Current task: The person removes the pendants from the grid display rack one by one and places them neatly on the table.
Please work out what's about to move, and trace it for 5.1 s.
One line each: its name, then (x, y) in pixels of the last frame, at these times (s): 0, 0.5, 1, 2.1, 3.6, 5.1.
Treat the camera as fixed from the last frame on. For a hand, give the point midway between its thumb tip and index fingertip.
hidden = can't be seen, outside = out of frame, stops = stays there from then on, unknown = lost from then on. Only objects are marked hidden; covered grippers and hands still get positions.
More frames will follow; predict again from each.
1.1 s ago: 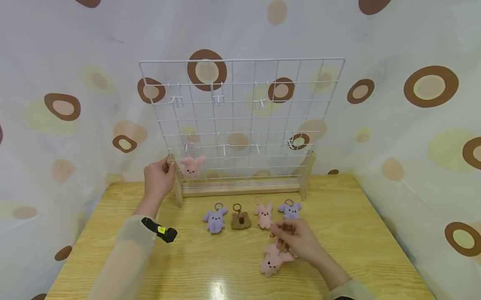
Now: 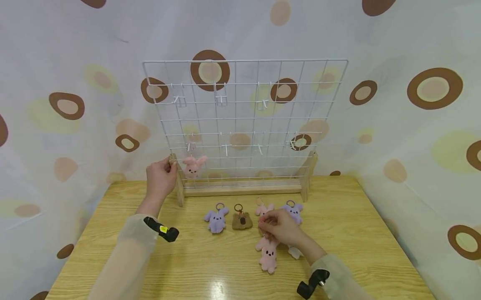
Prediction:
right hand: (264, 221) (263, 220) (258, 212) (230, 182) (199, 157) (197, 150)

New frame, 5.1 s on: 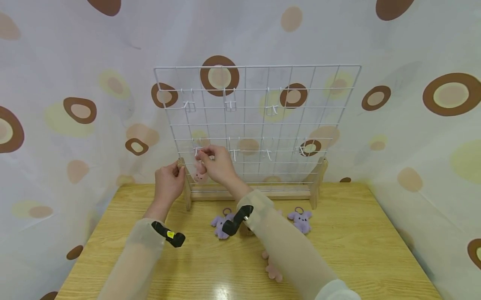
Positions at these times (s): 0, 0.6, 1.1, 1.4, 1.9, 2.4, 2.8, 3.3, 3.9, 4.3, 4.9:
pink plush bunny keychain: (200, 171) (198, 175) (208, 188) (215, 194) (224, 202) (234, 213) (246, 225) (252, 233) (255, 249) (253, 270) (253, 272)
right hand: (206, 154) (205, 159) (213, 169) (219, 176) (230, 184) (240, 194) (250, 206) (257, 217) (259, 236) (259, 256) (253, 240)

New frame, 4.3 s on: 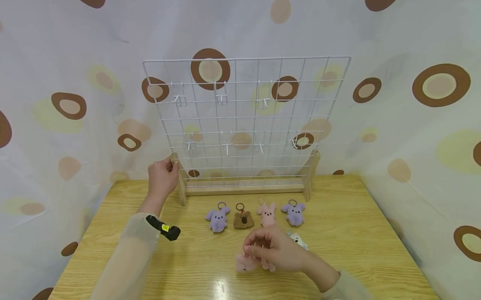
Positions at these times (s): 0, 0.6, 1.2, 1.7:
right hand: (251, 247) (246, 233) (242, 225) (241, 221)

